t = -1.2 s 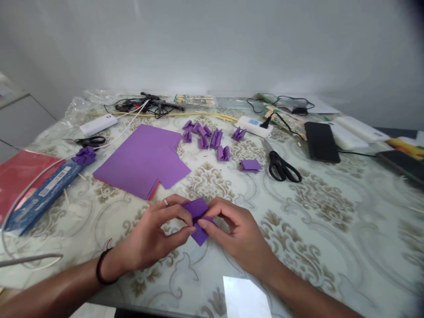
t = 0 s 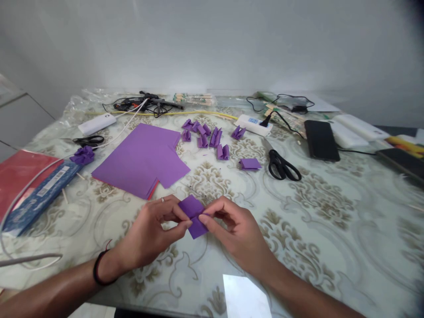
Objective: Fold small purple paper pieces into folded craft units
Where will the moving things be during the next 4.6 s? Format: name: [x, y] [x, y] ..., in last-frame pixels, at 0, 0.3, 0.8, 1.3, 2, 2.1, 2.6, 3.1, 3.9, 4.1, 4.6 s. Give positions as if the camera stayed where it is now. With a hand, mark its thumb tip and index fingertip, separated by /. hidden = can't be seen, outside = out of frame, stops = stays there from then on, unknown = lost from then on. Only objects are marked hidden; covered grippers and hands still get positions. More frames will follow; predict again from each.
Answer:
small folded purple paper: [193, 216] [194, 218] [190, 224] [188, 220] [189, 224] [189, 226] [192, 234] [192, 233] [192, 231] [192, 231] [191, 234]
left hand: [189, 221]/[188, 229] [191, 223]/[187, 224] [196, 228]/[191, 227] [194, 221]/[192, 224] [193, 223]/[187, 234] [193, 225]/[188, 234] [196, 231]/[187, 242] [196, 231]/[188, 244] [195, 228]/[191, 239] [195, 227]/[192, 238] [196, 231]/[190, 243]
right hand: [200, 215]/[205, 220] [199, 216]/[205, 221] [197, 219]/[201, 225] [198, 214]/[207, 230] [195, 217]/[203, 234] [195, 220]/[202, 234] [197, 229]/[206, 241] [196, 229]/[210, 243] [200, 227]/[211, 239] [201, 226]/[210, 238] [201, 229]/[211, 242]

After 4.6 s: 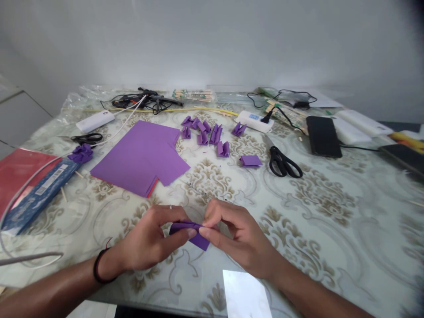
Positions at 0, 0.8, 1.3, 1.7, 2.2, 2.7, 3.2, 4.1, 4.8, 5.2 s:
small folded purple paper: [191, 232] [187, 218] [192, 220] [192, 221] [191, 224] [193, 224] [196, 223] [194, 232] [196, 239] [191, 224]
left hand: [196, 229]/[190, 241] [190, 213]/[172, 227] [195, 220]/[194, 227] unknown
right hand: [201, 227]/[211, 240] [191, 224]/[206, 237] [196, 217]/[214, 230] [198, 218]/[214, 233] [197, 223]/[209, 235] [199, 219]/[212, 232] [200, 220]/[210, 231] [197, 227]/[214, 245] [196, 226]/[219, 248] [196, 225]/[201, 243]

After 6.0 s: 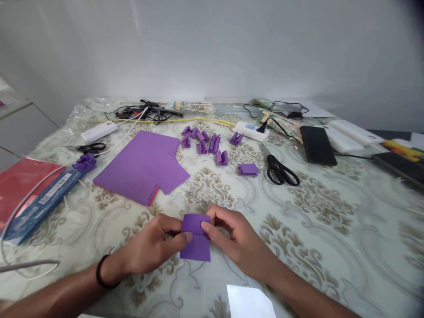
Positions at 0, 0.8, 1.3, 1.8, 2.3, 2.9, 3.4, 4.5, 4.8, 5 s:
left hand: [192, 231]/[172, 247] [196, 230]/[192, 249] [197, 239]/[191, 253] [195, 236]/[189, 246] [198, 238]/[198, 244] [190, 232]/[193, 234] [194, 235]/[195, 237] [190, 237]/[191, 244] [191, 236]/[190, 239] [190, 232]/[189, 236]
right hand: [201, 221]/[212, 234] [200, 232]/[218, 243] [201, 231]/[212, 244] [201, 237]/[215, 249] [202, 237]/[204, 245] [205, 232]/[207, 246] [203, 235]/[205, 248] [203, 239]/[206, 251] [203, 238]/[209, 251] [203, 236]/[209, 245]

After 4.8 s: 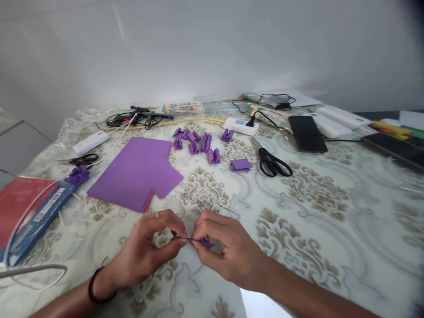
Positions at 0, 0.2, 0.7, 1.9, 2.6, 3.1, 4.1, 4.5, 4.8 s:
small folded purple paper: [191, 239] [191, 238] [191, 236] [190, 227] [187, 232] [187, 232] [188, 228] [186, 229] [184, 229]
left hand: [185, 239]/[184, 242] [184, 235]/[183, 240] [184, 233]/[182, 237] [182, 224]/[180, 226] [185, 232]/[185, 224] [186, 232]/[187, 227] [182, 226]/[179, 233] [181, 222]/[177, 236] [185, 225]/[179, 234]
right hand: [197, 240]/[202, 253] [197, 238]/[202, 247] [194, 235]/[198, 246] [196, 225]/[211, 237] [193, 228]/[209, 240] [192, 229]/[208, 242] [191, 233]/[206, 243] [192, 231]/[202, 239] [190, 235]/[206, 242]

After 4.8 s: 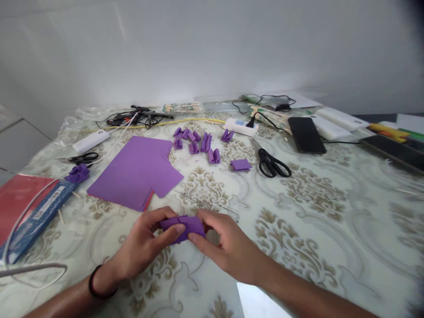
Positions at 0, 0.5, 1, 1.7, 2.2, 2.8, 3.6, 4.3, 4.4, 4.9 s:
right hand: [190, 234]/[205, 241] [191, 230]/[206, 239] [189, 229]/[208, 240] [191, 226]/[201, 242] [190, 228]/[207, 243] [190, 229]/[199, 237] [188, 231]/[196, 242] [190, 232]/[202, 243] stops

